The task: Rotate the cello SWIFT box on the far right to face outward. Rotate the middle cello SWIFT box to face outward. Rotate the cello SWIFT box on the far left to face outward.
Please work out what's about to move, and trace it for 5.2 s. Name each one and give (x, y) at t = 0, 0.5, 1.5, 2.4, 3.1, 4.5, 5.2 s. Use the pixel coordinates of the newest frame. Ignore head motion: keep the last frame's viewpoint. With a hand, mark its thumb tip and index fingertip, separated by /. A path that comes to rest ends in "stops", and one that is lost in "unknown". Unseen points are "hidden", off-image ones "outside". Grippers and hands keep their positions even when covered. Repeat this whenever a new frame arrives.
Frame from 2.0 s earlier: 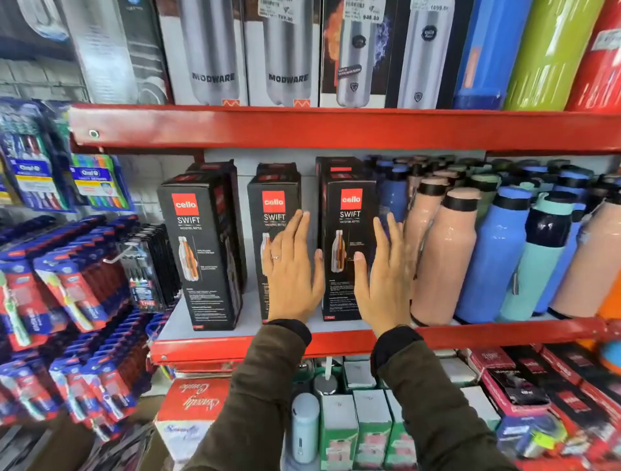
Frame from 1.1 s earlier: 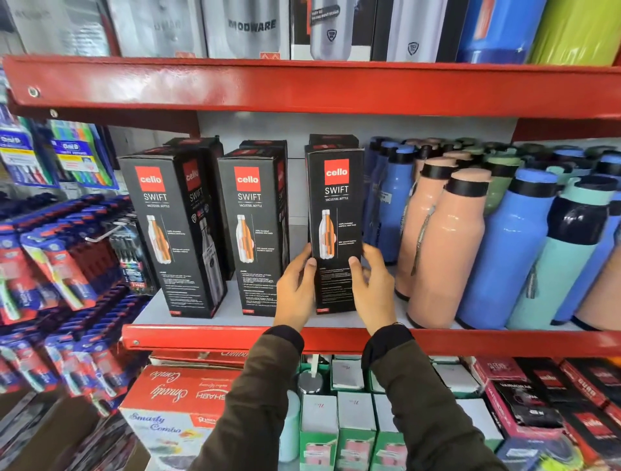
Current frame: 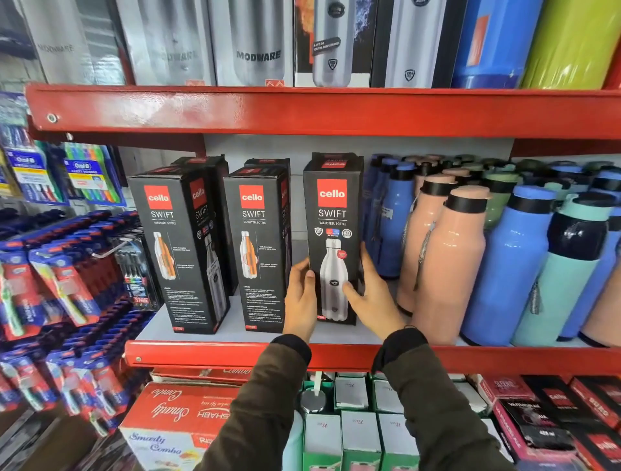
black cello SWIFT bottle box: (260, 251) (260, 251) (260, 251) (269, 237) (258, 244) stops
left hand: (311, 274)/(315, 262) (312, 281)/(312, 263) (272, 281)/(266, 256) (221, 281)/(244, 273) (235, 276)/(243, 267) (225, 289)/(224, 269) (152, 280)/(169, 271)
right hand: (343, 284)/(357, 240) (348, 285)/(354, 249) (315, 283)/(319, 273) (242, 291)/(289, 263) (269, 293)/(291, 252) (271, 293)/(279, 277) (186, 295)/(210, 273)

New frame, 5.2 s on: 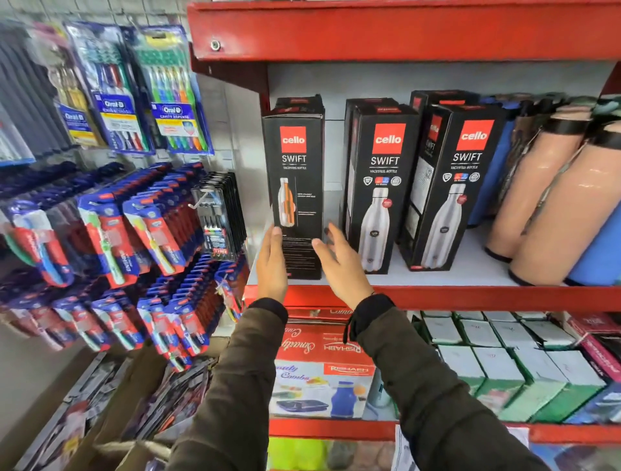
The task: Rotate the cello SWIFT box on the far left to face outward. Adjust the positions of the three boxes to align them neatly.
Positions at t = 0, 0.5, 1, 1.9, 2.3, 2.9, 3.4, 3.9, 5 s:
black cello SWIFT bottle box: (380, 191) (380, 191) (380, 191) (380, 191) (380, 191) (380, 191) (382, 192) (379, 197) (391, 203)
black cello SWIFT bottle box: (296, 196) (307, 189) (289, 189) (299, 197) (303, 200) stops
left hand: (277, 228)/(283, 220) (254, 223)/(282, 227) (266, 218)/(272, 216) (278, 233)/(283, 222) (280, 242)/(284, 233) (279, 246)/(277, 233) (371, 227)/(357, 198) (351, 230)/(347, 226) (413, 248)/(394, 219)
right hand: (313, 242)/(324, 221) (287, 245)/(323, 214) (299, 236)/(323, 197) (319, 233)/(325, 214) (324, 241)/(329, 222) (336, 241)/(344, 221) (397, 232)/(404, 216) (401, 233)/(400, 220) (458, 239)/(450, 225)

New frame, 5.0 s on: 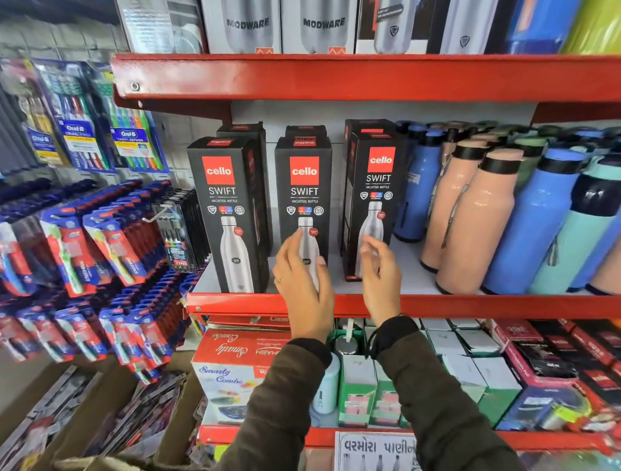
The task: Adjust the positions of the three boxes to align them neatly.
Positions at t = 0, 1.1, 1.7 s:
black cello SWIFT bottle box: (372, 209) (375, 212) (380, 219)
left hand: (316, 257)/(301, 231) (351, 242)/(347, 234) (354, 254)/(349, 244)
right hand: (365, 250)/(362, 238) (392, 247)/(392, 238) (399, 256)/(398, 247)

